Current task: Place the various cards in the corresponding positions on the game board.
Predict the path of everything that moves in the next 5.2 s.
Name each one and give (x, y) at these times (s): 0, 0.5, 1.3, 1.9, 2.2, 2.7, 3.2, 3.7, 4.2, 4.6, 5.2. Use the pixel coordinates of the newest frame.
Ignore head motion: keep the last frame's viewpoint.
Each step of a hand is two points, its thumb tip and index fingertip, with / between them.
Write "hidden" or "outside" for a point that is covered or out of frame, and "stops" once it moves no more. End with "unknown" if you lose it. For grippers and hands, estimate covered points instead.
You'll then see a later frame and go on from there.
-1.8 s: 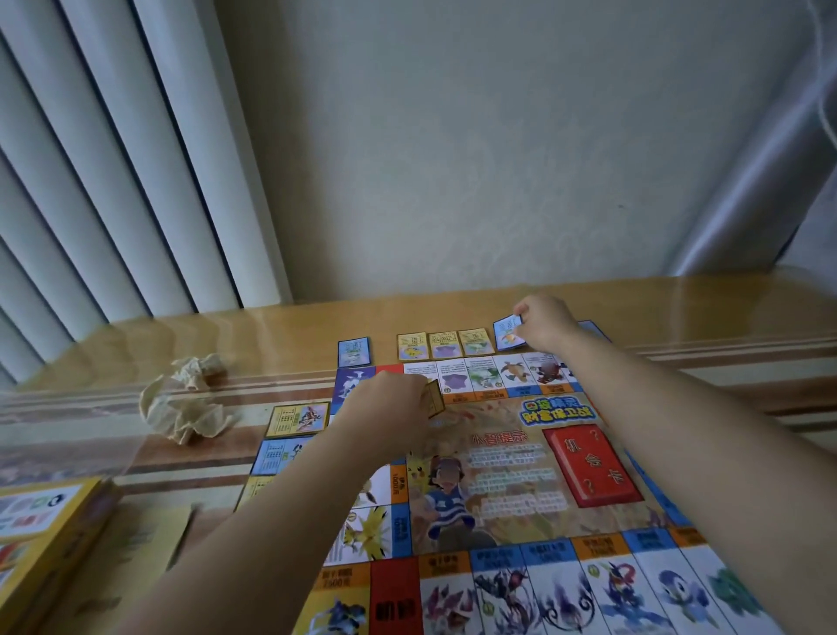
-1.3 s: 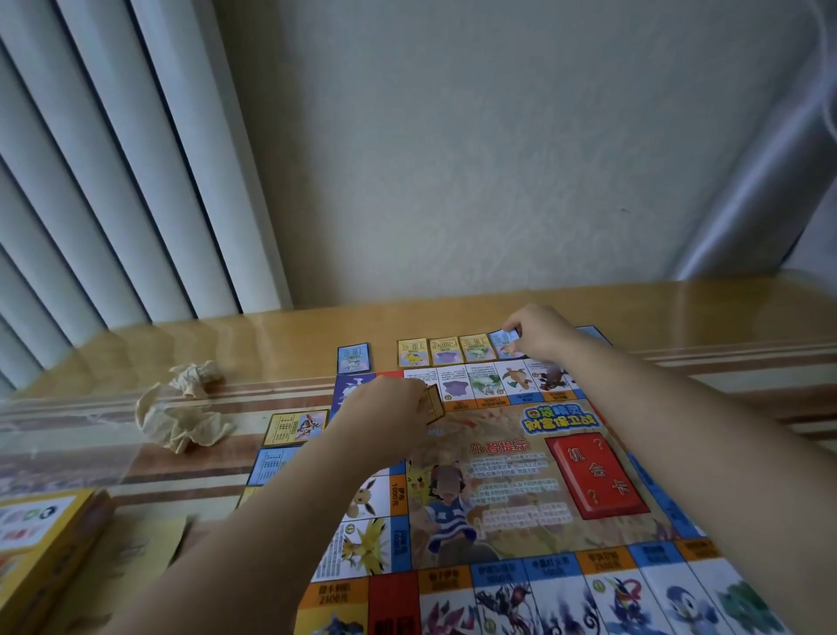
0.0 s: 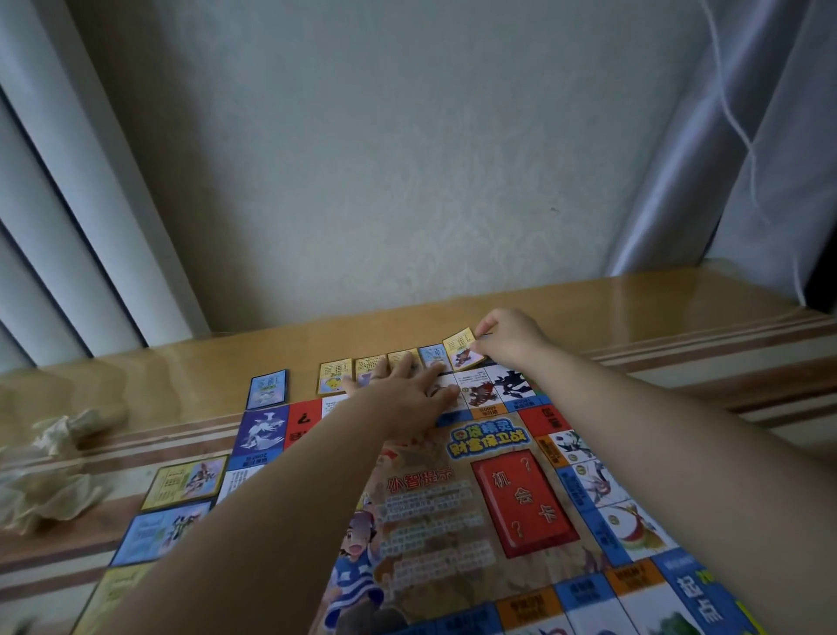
left hand: (453, 396)/(442, 369) (458, 392)/(443, 358) (444, 398)/(436, 366) (434, 405)/(433, 368) (398, 391)/(382, 353) (394, 396)/(377, 361) (411, 397)/(393, 361) (482, 383)/(470, 348) (509, 377)/(493, 342) (532, 378)/(514, 344) (524, 369)/(504, 339)
right hand: (470, 340)/(474, 336) (486, 340)/(485, 341) (460, 344)/(462, 334) (462, 346)/(460, 343) (441, 353)/(439, 360) (429, 372)/(427, 349) (452, 361)/(460, 344) (479, 354)/(490, 345) (520, 341)/(532, 359) (533, 353)/(533, 360) (531, 353)/(522, 361)

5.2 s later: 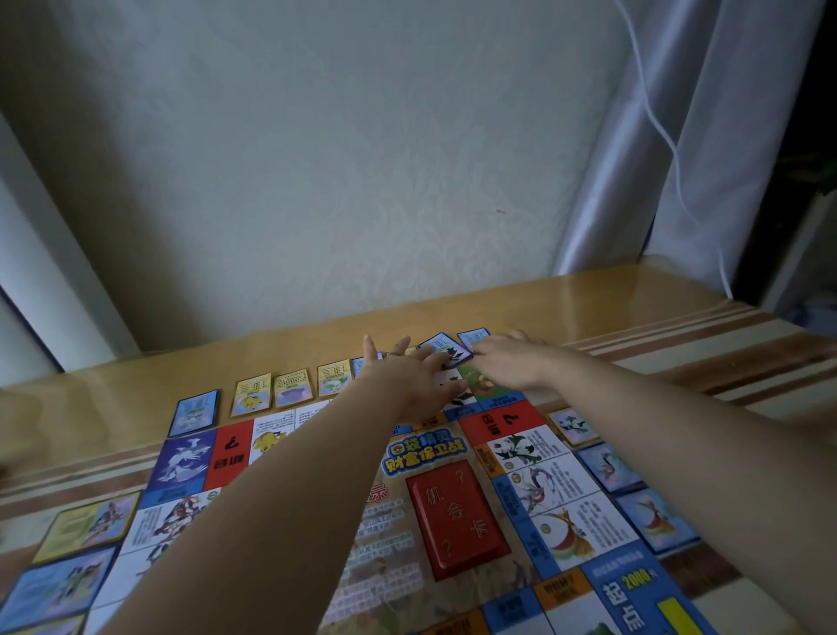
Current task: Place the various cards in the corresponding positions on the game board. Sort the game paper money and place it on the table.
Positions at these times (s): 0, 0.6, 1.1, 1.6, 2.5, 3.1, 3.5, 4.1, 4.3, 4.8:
left hand: (465, 375)/(448, 345) (464, 374)/(445, 348) (460, 372)/(441, 343) (437, 501)/(433, 449) unknown
right hand: (474, 358)/(468, 366) (462, 362)/(463, 343) (456, 360)/(462, 355) (486, 482)/(488, 499) unknown

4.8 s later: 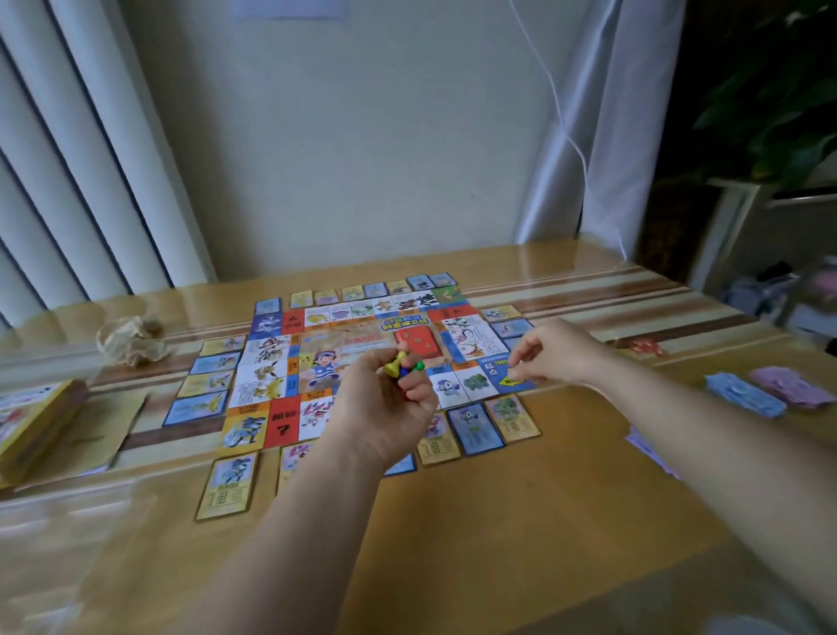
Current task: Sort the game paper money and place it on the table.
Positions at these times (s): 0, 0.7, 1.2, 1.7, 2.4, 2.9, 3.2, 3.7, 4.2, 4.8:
green pawn: (420, 367) (448, 340) (466, 324) (491, 342) (490, 361) stops
yellow pawn: (394, 367) (426, 364) (444, 324) (429, 315) (476, 323) (507, 343) (501, 357) stops
blue pawn: (403, 372) (436, 368) (454, 323) hidden hidden (446, 330) (440, 318) (467, 295) (501, 298) (510, 362)
red pawn: hidden hidden hidden hidden (468, 337) (436, 341) (440, 340) (447, 338) (454, 337) hidden
left hand: (409, 356)/(409, 356) (436, 354)/(442, 346) (447, 309)/(457, 293) (430, 302)/(439, 292) (479, 308)/(490, 313) (447, 324)/(458, 316) (435, 307)/(450, 318) (467, 282)/(470, 296) (462, 312)/(471, 298) (469, 336)/(470, 325)
right hand: (509, 378)/(511, 372) (437, 368)/(446, 366) (462, 323)/(462, 326) (491, 333)/(486, 332) (476, 309)/(467, 315) (505, 336)/(495, 332) (500, 348)/(491, 346) (469, 306)/(462, 285) (493, 295)/(497, 297) (502, 368)/(501, 359)

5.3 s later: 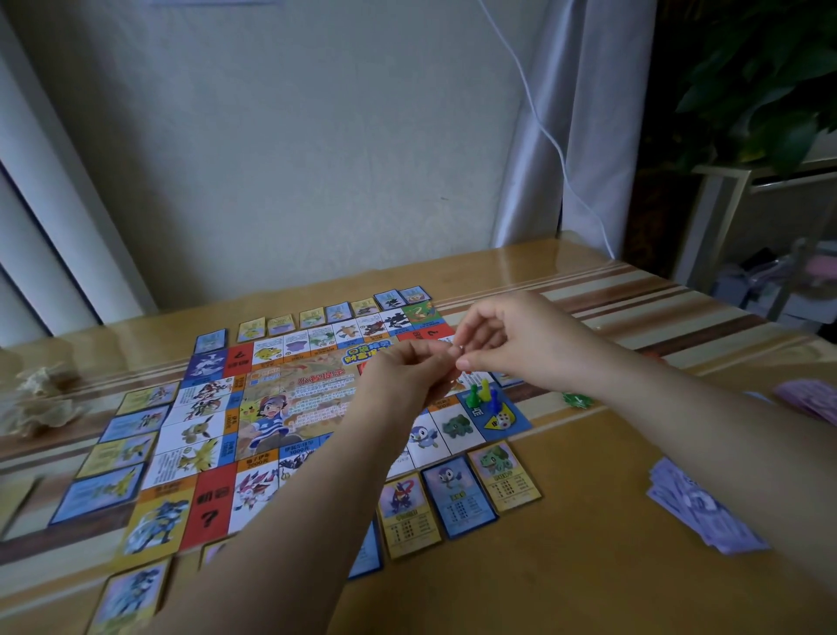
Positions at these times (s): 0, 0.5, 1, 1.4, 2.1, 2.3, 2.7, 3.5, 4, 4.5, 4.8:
stack of purple paper money: (702, 508) (702, 508) (702, 508) (702, 508) (702, 508) (708, 506) (709, 509) (710, 504) (694, 494) (432, 580) outside
left hand: (455, 351)/(458, 356) (470, 389)/(475, 378) (477, 395)/(482, 381) (480, 380)/(489, 371) (677, 540)/(686, 518) (685, 547)/(690, 512) (687, 549)/(682, 505) (687, 548)/(685, 504) (676, 553)/(688, 520) (436, 555)/(501, 511) outside
right hand: (451, 368)/(450, 351) (487, 378)/(480, 363) (500, 392)/(487, 374) (527, 380)/(521, 367) (691, 488)/(763, 487) (687, 509)/(737, 487) (684, 505)/(736, 486) (695, 505)/(743, 484) (683, 504)/(699, 485) (386, 584)/(360, 511) outside/(180, 568)

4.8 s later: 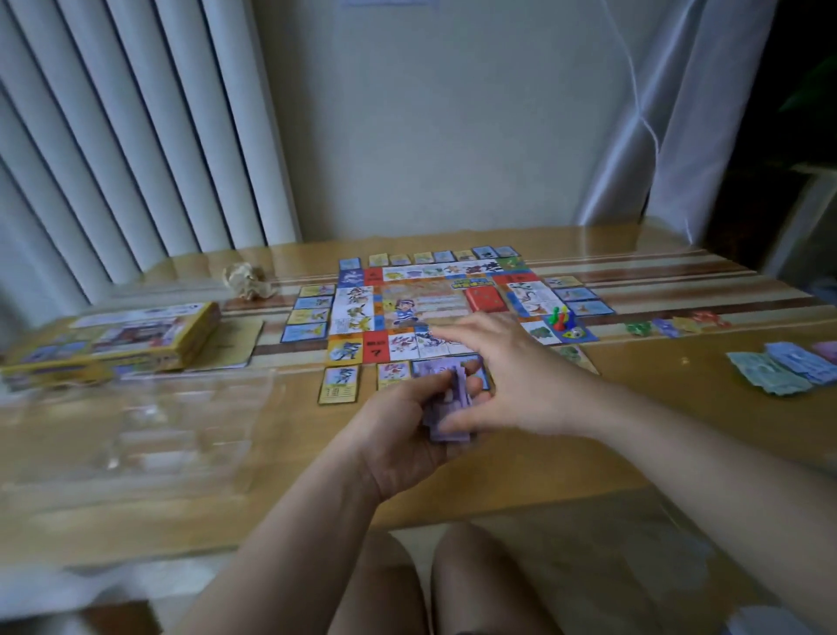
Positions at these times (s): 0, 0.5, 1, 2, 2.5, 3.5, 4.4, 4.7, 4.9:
stack of purple paper money: (445, 398) (424, 401) (438, 392) (413, 387) (497, 299) (506, 256) (362, 239) (359, 237) (345, 234)
purple banknote: hidden hidden hidden hidden (519, 277) (622, 295) stops
left hand: (459, 371)/(485, 370) (431, 379)/(459, 370) (454, 397)/(482, 386) (426, 380)/(439, 369) (515, 296)/(517, 294) (520, 252)/(517, 254) (366, 234)/(374, 232) (368, 234)/(375, 231) (356, 232)/(361, 227)
right hand: (431, 427)/(419, 324) (405, 428)/(368, 369) (421, 438)/(400, 338) (475, 377)/(496, 375) (505, 283)/(514, 288) (553, 222)/(555, 232) (442, 242)/(439, 250) (437, 220)/(429, 221) (366, 201)/(373, 215)

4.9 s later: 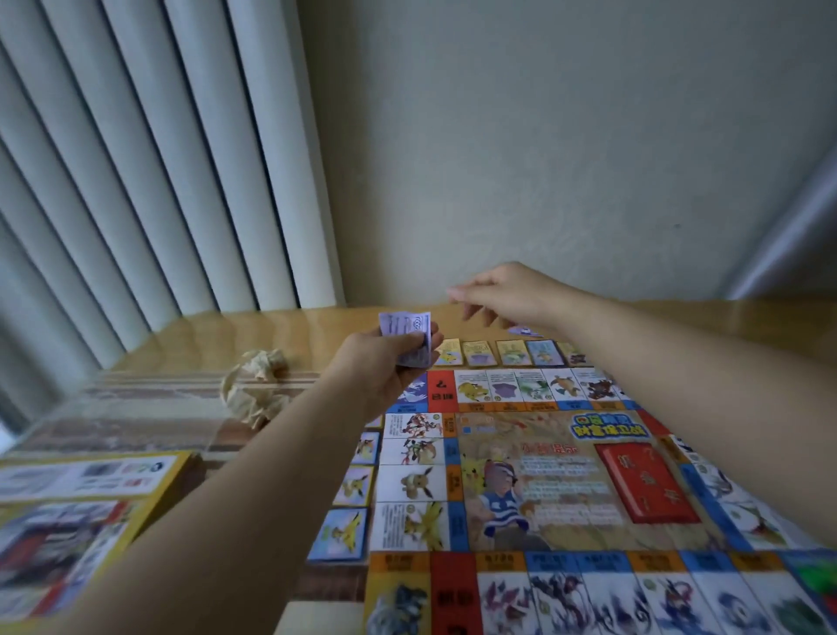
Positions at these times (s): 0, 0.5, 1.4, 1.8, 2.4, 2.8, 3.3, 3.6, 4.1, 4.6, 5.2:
stack of purple paper money: (405, 338) (156, 455) (79, 578) outside outside outside outside outside outside outside hidden
purple banknote: hidden (281, 411) (286, 471) (286, 471) (286, 471) (286, 471) (286, 471) (286, 471) (286, 471) (286, 471) hidden
left hand: (423, 340)/(431, 330) (227, 426)/(226, 414) (174, 516)/(183, 509) outside outside outside outside outside outside outside outside
right hand: (444, 291)/(451, 309) (287, 391)/(298, 390) (221, 432)/(232, 432) outside outside outside outside outside outside outside outside

